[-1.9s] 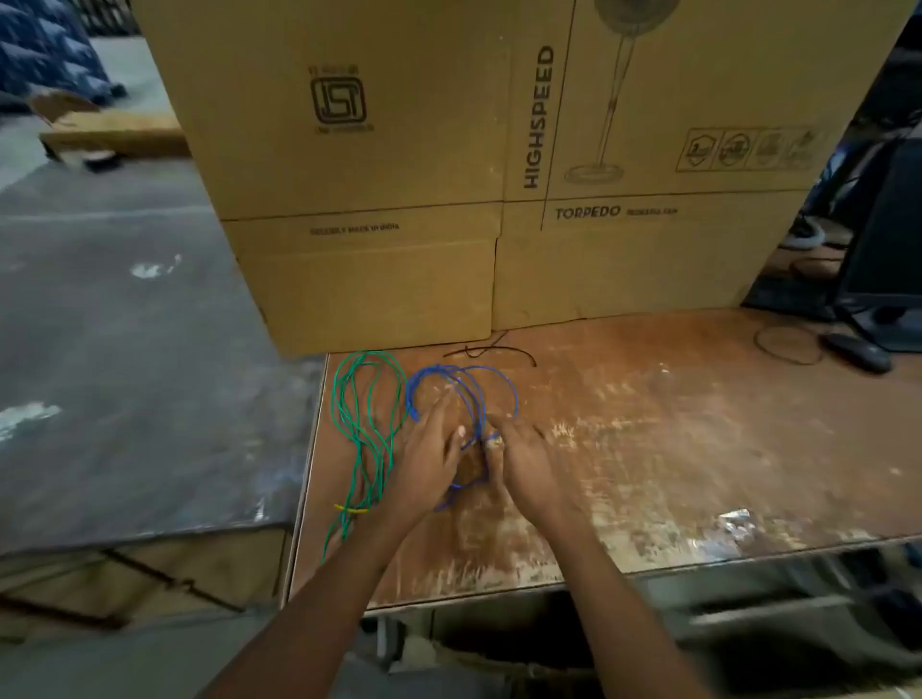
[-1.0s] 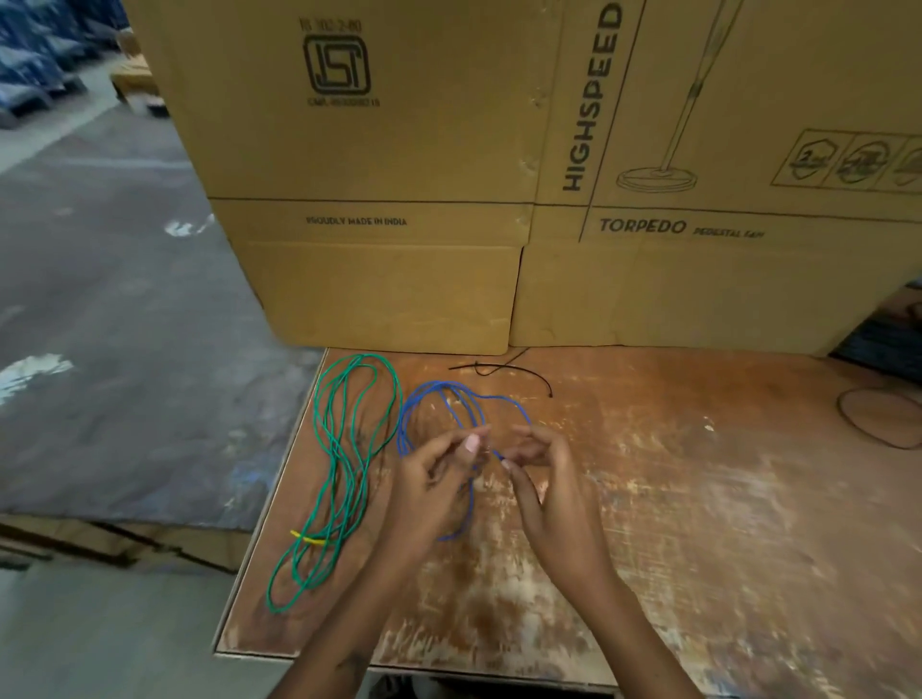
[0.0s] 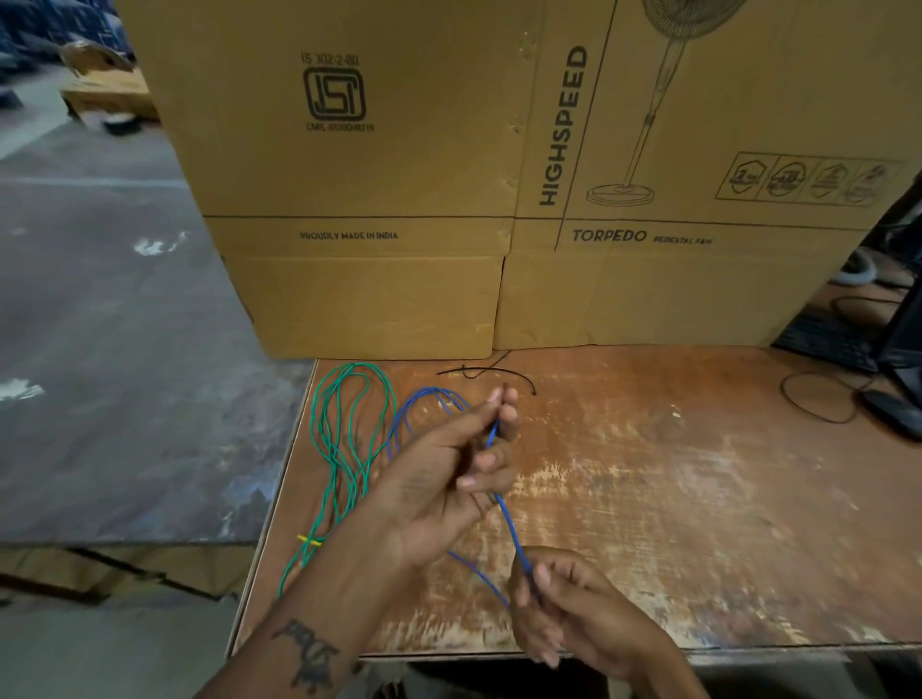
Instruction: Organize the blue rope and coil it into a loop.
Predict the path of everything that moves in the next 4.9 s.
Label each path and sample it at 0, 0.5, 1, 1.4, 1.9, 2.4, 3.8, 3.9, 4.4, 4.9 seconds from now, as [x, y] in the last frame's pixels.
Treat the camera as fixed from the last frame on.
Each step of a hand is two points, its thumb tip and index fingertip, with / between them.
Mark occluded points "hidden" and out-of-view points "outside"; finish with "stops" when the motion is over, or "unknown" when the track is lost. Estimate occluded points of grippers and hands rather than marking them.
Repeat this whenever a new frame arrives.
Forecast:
blue rope: [493, 450] [473, 472] [474, 466] [476, 476] [476, 509] [503, 485] [535, 488] [540, 524] [498, 456] [503, 496]
left hand: [501, 402]/[513, 401] [517, 503]/[526, 527] [494, 467]/[523, 468] [476, 451]/[490, 453] [463, 409]/[479, 422] [485, 480]/[500, 492] [517, 439]/[521, 468] [538, 458]/[538, 488] [504, 460]/[518, 482] [500, 460]/[526, 460]
right hand: [519, 563]/[511, 598] [531, 481]/[498, 476] [493, 502]/[532, 477] [498, 520]/[511, 527] [524, 506]/[532, 541] [513, 470]/[485, 468] [567, 508]/[545, 494] [557, 501]/[530, 473] [506, 469]/[538, 455] [499, 500]/[544, 494]

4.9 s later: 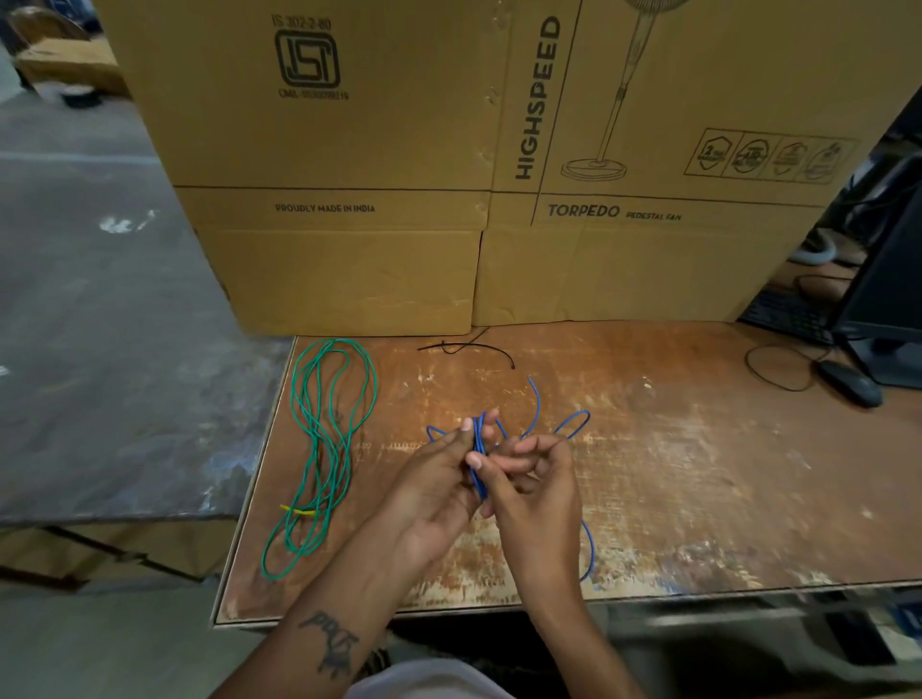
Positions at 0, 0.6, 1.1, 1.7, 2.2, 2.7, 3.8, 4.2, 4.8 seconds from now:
blue rope: [480, 454] [479, 447] [497, 455] [490, 459] [464, 465] [483, 496] outside [494, 623] [519, 481]
left hand: [477, 421]/[502, 420] [439, 393]/[437, 386] [434, 374]/[446, 381] [488, 459]/[490, 479] [461, 425]/[471, 419] [432, 381]/[455, 385] [335, 598]/[360, 640] [468, 572]/[479, 617] [534, 476]/[565, 476]
right hand: [476, 457]/[518, 451] [501, 490]/[522, 515] [516, 465]/[507, 472] [510, 425]/[488, 408] [467, 470]/[510, 464] [493, 532]/[487, 554] [620, 657]/[556, 655] [527, 520]/[489, 493] [534, 501]/[508, 519]

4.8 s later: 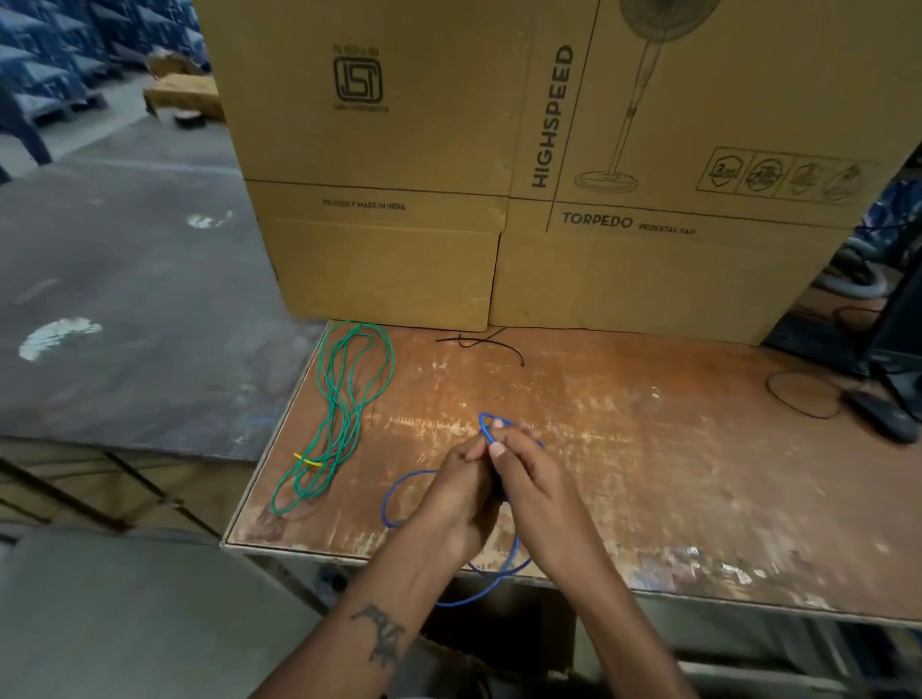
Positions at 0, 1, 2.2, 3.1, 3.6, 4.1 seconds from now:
blue rope: [490, 432] [456, 427] [450, 418] [451, 410] [474, 421] [464, 396]
left hand: [508, 436]/[534, 436] [431, 353]/[436, 364] [450, 400]/[463, 409] [424, 347]/[427, 354] [456, 372]/[464, 399] [476, 404]/[482, 423]
right hand: [496, 446]/[473, 460] [505, 484]/[499, 513] [427, 440]/[463, 438] [522, 470]/[513, 476] [542, 416]/[527, 409] [469, 404]/[467, 403]

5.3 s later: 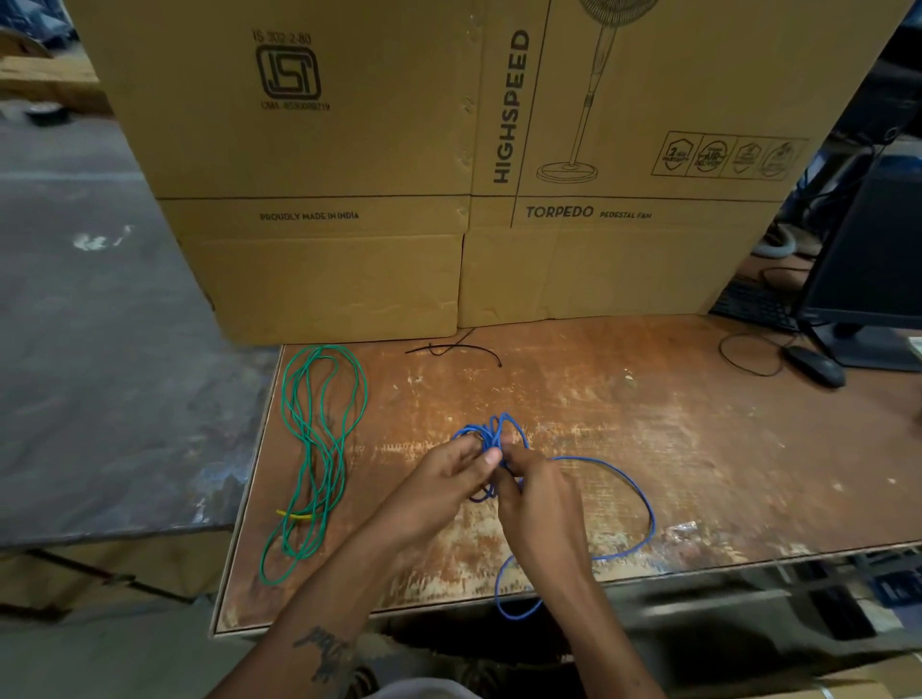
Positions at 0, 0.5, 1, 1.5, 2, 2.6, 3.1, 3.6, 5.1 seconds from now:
blue rope: [497, 441] [470, 450] [471, 456] [465, 458] [478, 473] [480, 461] [481, 445] [491, 512] [466, 445]
left hand: [498, 454]/[510, 463] [457, 417]/[473, 416] [455, 426]/[467, 447] [489, 463]/[490, 471] [475, 446]/[487, 447] [473, 430]/[488, 427] [463, 403]/[479, 404] [509, 512]/[511, 535] [449, 414]/[473, 421]
right hand: [499, 459]/[491, 446] [493, 496]/[520, 463] [563, 482]/[554, 483] [475, 445]/[452, 420] [495, 477]/[486, 460] [493, 520]/[500, 458] [521, 525]/[529, 560] [517, 442]/[502, 453] [477, 499]/[492, 509]

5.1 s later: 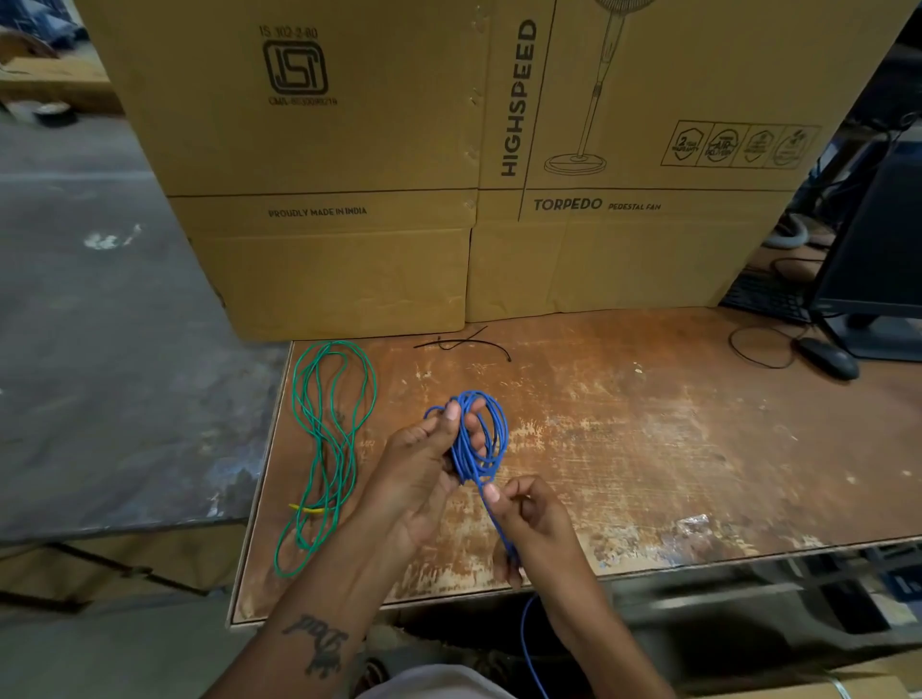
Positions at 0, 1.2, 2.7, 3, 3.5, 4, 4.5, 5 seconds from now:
blue rope: [477, 438] [475, 451] [494, 467] [489, 467] [492, 432] [468, 425] [463, 427] [502, 431]
left hand: [460, 407]/[484, 414] [492, 440]/[482, 482] [478, 438]/[494, 462] [501, 479]/[504, 507] [477, 436]/[502, 441] [446, 429]/[471, 431] [460, 457]/[482, 434] [515, 418]/[514, 423]
right hand: [489, 492]/[503, 502] [495, 457]/[481, 419] [546, 496]/[570, 514] [554, 432]/[528, 407] [486, 464]/[483, 416] [454, 488]/[463, 438] [487, 448]/[487, 405] [528, 417]/[516, 389]

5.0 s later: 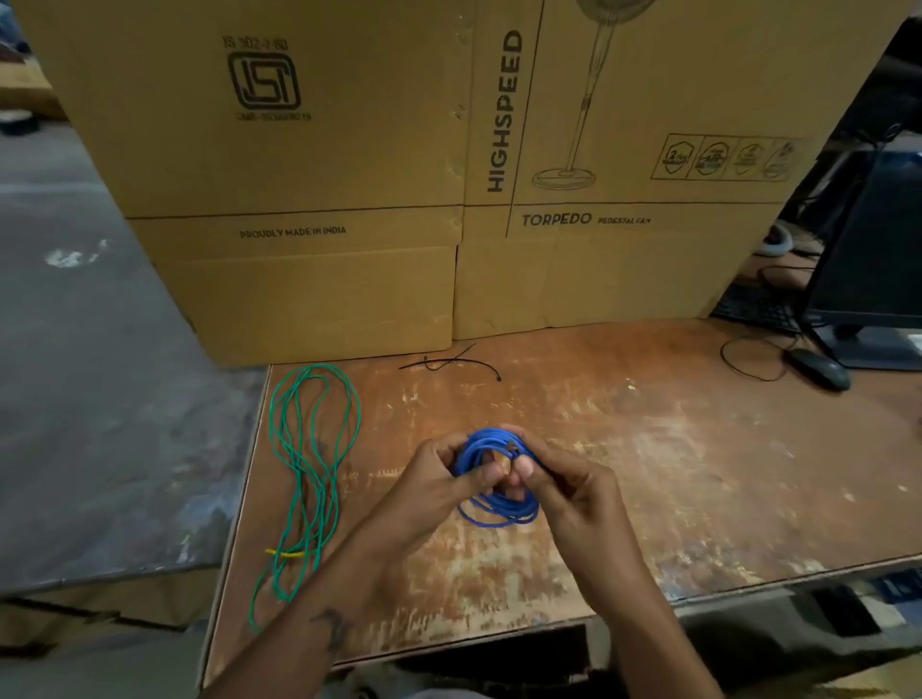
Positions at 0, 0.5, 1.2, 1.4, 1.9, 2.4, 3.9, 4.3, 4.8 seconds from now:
blue rope: [496, 476] [536, 459] [488, 459] [479, 451] [457, 417] [449, 407] [468, 438] [482, 454] [482, 452]
long black zip tie: [457, 360] [457, 360] [457, 360] [457, 360] [457, 360] [457, 360] [538, 359] [538, 384] [553, 385]
left hand: [510, 462]/[508, 464] [558, 420]/[549, 446] [495, 416]/[493, 443] [478, 405]/[473, 432] [457, 382]/[459, 379] [439, 377]/[443, 381] [468, 394]/[477, 398] [480, 404]/[491, 409] [480, 404]/[490, 410]
right hand: [523, 459]/[509, 428] [560, 439]/[537, 408] [503, 428]/[477, 415] [485, 418]/[470, 384] [466, 391]/[468, 351] [457, 368]/[445, 381] [524, 370]/[522, 366] [524, 397]/[522, 393] [533, 397]/[531, 392]

